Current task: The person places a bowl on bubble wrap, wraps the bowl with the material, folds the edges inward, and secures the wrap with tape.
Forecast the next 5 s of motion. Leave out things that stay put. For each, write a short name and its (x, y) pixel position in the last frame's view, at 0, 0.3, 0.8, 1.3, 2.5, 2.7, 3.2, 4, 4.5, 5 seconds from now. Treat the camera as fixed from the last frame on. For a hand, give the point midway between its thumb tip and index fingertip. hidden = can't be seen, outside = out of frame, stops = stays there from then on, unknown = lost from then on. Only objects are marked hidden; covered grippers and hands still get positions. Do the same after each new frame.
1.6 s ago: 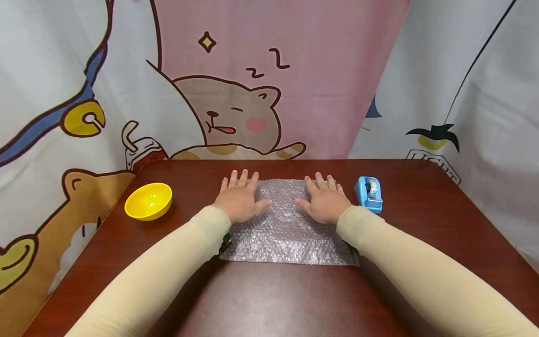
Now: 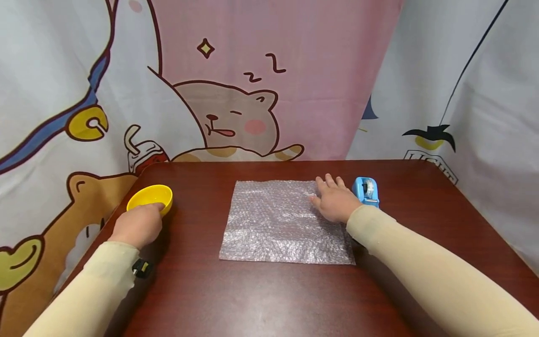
yellow bowl: (151, 199) (153, 197) (179, 189) (236, 187) (286, 205) (285, 205) (284, 206) stops
left hand: (167, 217) (168, 214) (189, 208) (241, 207) (287, 228) (287, 228) (288, 229) (295, 223) (295, 220) (292, 213)
right hand: (321, 188) (322, 187) (325, 187) (327, 188) (327, 192) (329, 192) (327, 189) (334, 179) (332, 185) (321, 187)

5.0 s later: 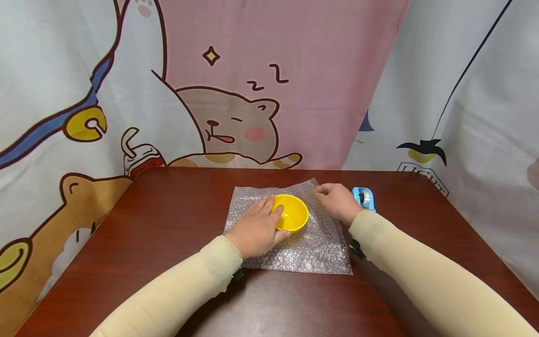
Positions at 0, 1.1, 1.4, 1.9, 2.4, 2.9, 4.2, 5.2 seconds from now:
bubble wrap sheet: (291, 235) (290, 239) (290, 240) (289, 241) (289, 243) (279, 240) (269, 237) (271, 237)
left hand: (292, 220) (289, 216) (289, 215) (289, 216) (289, 216) (272, 211) (246, 199) (251, 196)
right hand: (320, 194) (297, 207) (294, 212) (291, 217) (286, 211) (284, 213) (282, 213) unknown

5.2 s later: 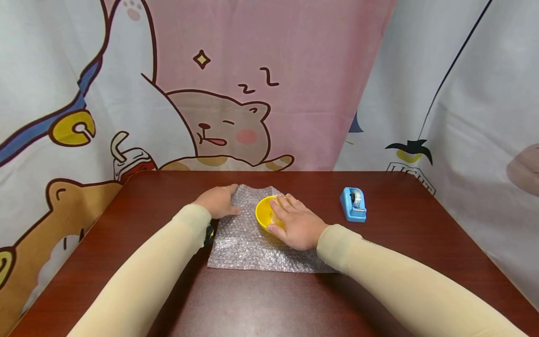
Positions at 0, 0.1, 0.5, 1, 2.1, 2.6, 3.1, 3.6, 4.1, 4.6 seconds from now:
left hand: (244, 198) (244, 198) (245, 195) (240, 188) (252, 185) (260, 187) (272, 193) (276, 199) (281, 211) (282, 211)

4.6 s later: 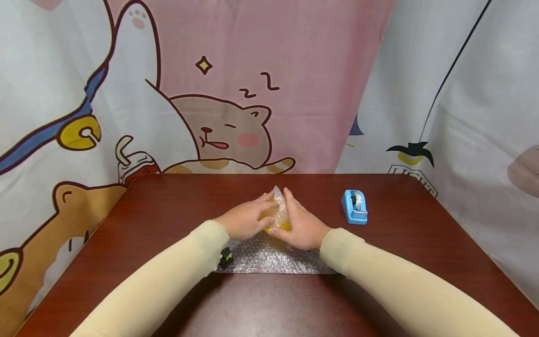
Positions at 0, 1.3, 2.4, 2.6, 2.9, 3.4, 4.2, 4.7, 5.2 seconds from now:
right hand: (283, 209) (289, 216) (330, 252) (334, 254) (334, 255) (331, 258) (327, 256) (327, 256) (326, 249)

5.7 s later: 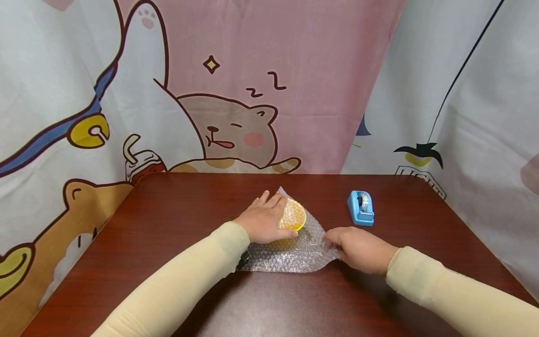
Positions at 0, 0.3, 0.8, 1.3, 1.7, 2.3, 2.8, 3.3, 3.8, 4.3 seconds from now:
bubble wrap sheet: (286, 242) (286, 242) (284, 242) (280, 240) (277, 239) (275, 240) (274, 240) stops
right hand: (335, 251) (337, 249) (327, 236) (321, 222) (313, 216) (302, 212) (295, 204) (290, 202) stops

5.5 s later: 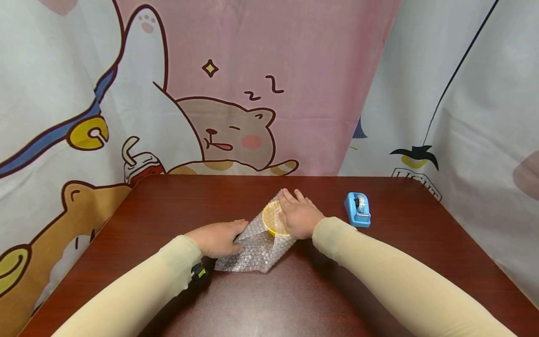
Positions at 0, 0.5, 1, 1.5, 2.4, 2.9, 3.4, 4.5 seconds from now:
left hand: (251, 234) (250, 239) (247, 241) (242, 247) (234, 251) (236, 247) (237, 243) (247, 234)

